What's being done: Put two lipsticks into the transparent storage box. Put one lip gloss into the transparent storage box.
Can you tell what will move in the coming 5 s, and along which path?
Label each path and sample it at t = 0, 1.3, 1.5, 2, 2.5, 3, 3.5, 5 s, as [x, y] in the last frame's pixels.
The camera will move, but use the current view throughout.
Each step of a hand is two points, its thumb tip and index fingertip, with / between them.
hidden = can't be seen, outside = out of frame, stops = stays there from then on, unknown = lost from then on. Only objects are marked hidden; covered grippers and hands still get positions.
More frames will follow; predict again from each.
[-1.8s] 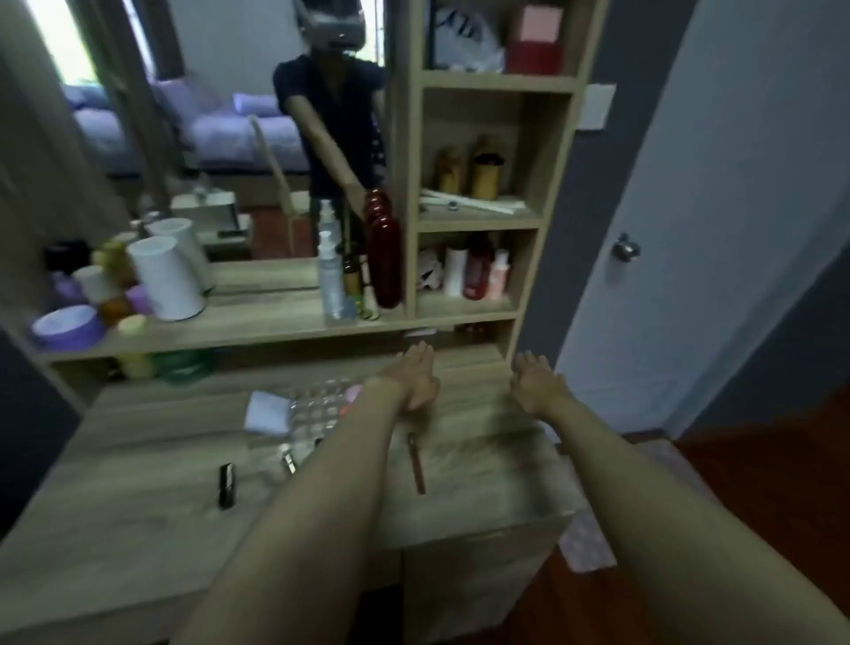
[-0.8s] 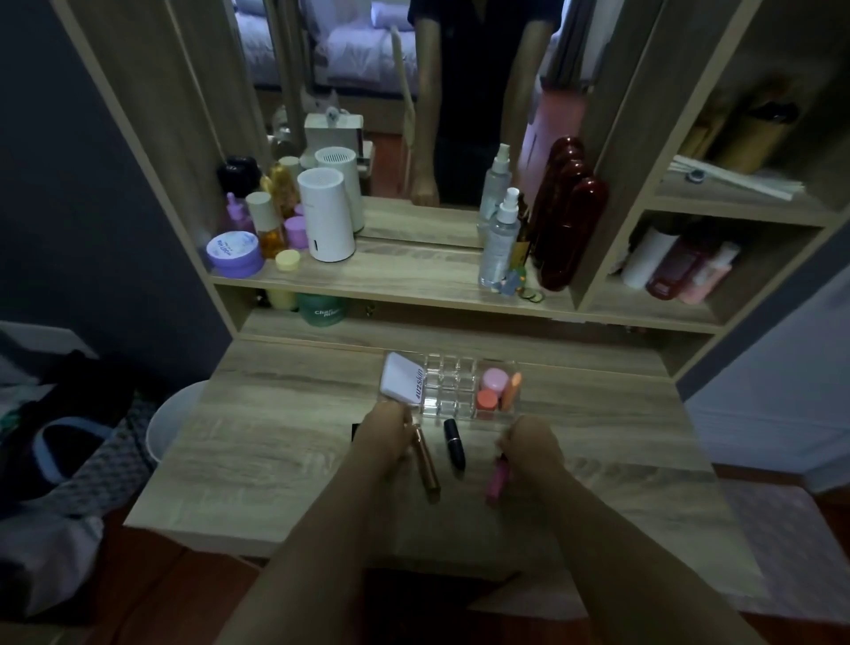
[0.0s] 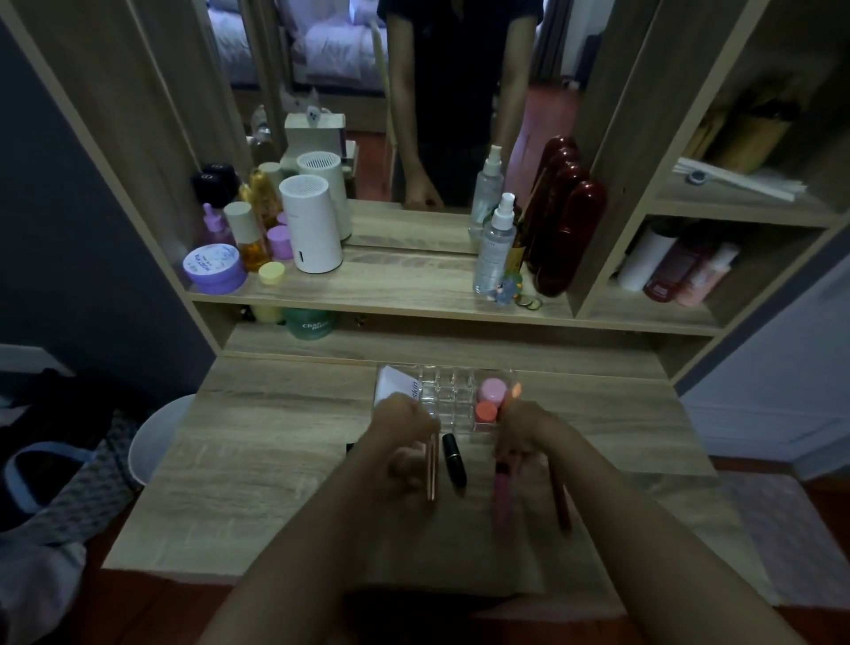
gold lipstick tube with silver cap: [432, 463] [430, 364] stops
pink lipstick tube: [502, 489] [448, 371] stops
slim red-brown lip gloss: [559, 496] [559, 496] [559, 496] [559, 496] [559, 490] [582, 356] [482, 366] [462, 371]
black square lipstick: [349, 450] [349, 450] [349, 450] [349, 450] [349, 450] [349, 450] [355, 469] [386, 394]
left hand: [433, 423]/[427, 431] [429, 355]/[429, 350] [428, 358]/[428, 350] [407, 356]/[404, 347] [412, 417]/[411, 420] [371, 431]/[368, 435] [360, 468]/[338, 450] [393, 403]/[384, 383]
right hand: [498, 453]/[506, 425] [452, 359]/[449, 353] [453, 361]/[448, 353] [512, 339]/[513, 339] [549, 478]/[566, 485] [577, 352]/[582, 355] [477, 367]/[482, 365] [467, 369]/[467, 363]

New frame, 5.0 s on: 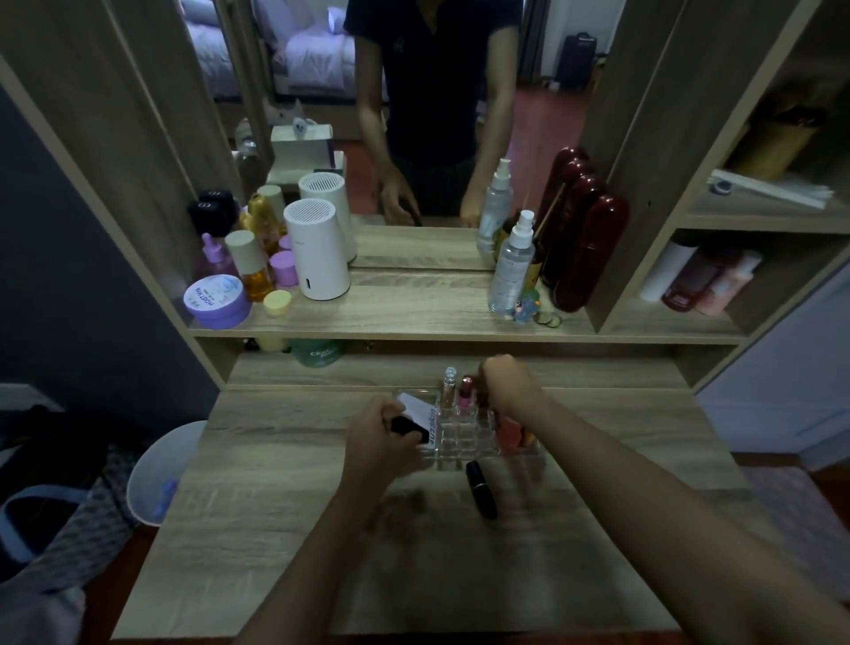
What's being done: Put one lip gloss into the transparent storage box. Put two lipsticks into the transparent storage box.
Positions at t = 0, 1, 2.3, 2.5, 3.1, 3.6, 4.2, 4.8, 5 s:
slim red-brown lip gloss: [482, 394] [501, 392] hidden hidden [489, 394] [486, 390] stops
black square lipstick: [409, 428] [445, 403] [448, 413] stops
black bullet-shaped lipstick: [481, 489] [481, 489] [472, 410] stops
left hand: [416, 435]/[405, 415] [450, 418]/[441, 394] [448, 420]/[452, 407] [448, 420]/[452, 407] [448, 401]/[435, 392] [451, 390]/[447, 372] stops
right hand: [488, 392]/[487, 385] [495, 417]/[490, 416] [484, 402]/[473, 397] [481, 411]/[470, 404] [488, 385]/[489, 385] [494, 376]/[487, 377] [486, 386]/[485, 380] [492, 380]/[489, 380] [486, 377]/[484, 373]

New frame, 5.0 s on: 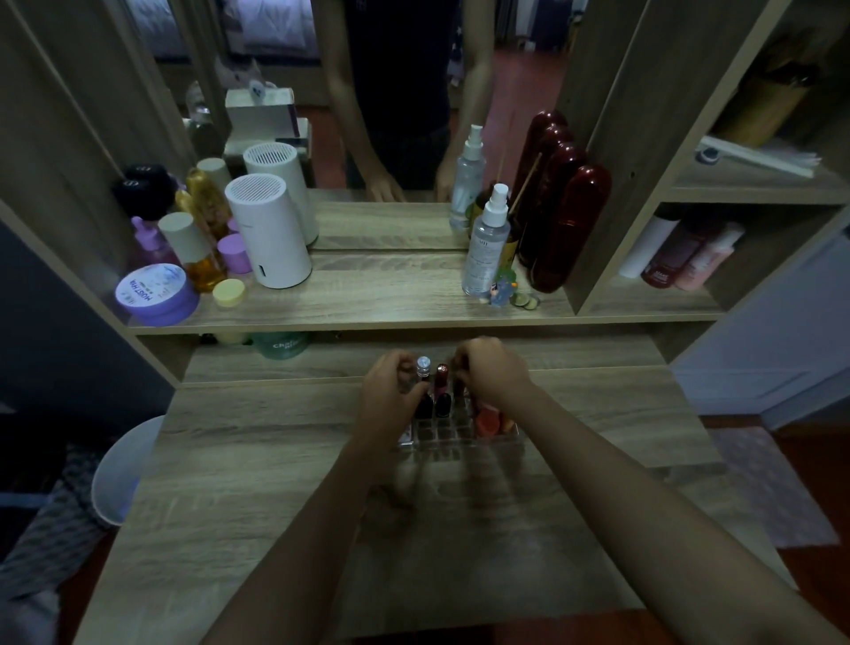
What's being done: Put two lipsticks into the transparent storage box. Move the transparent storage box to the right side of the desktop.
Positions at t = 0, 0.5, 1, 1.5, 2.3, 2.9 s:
transparent storage box: [445, 419] [445, 419] [445, 419] [445, 419] [443, 418] [502, 415]
left hand: [424, 385]/[416, 362] [420, 383]/[412, 362] [420, 383]/[411, 363] [341, 366]/[341, 356] [365, 433]/[365, 423] [428, 430]/[425, 417]
right hand: [462, 365]/[460, 360] [463, 368]/[464, 348] [466, 371]/[472, 351] [532, 353]/[543, 346] [527, 428]/[520, 448] [587, 427]/[578, 444]

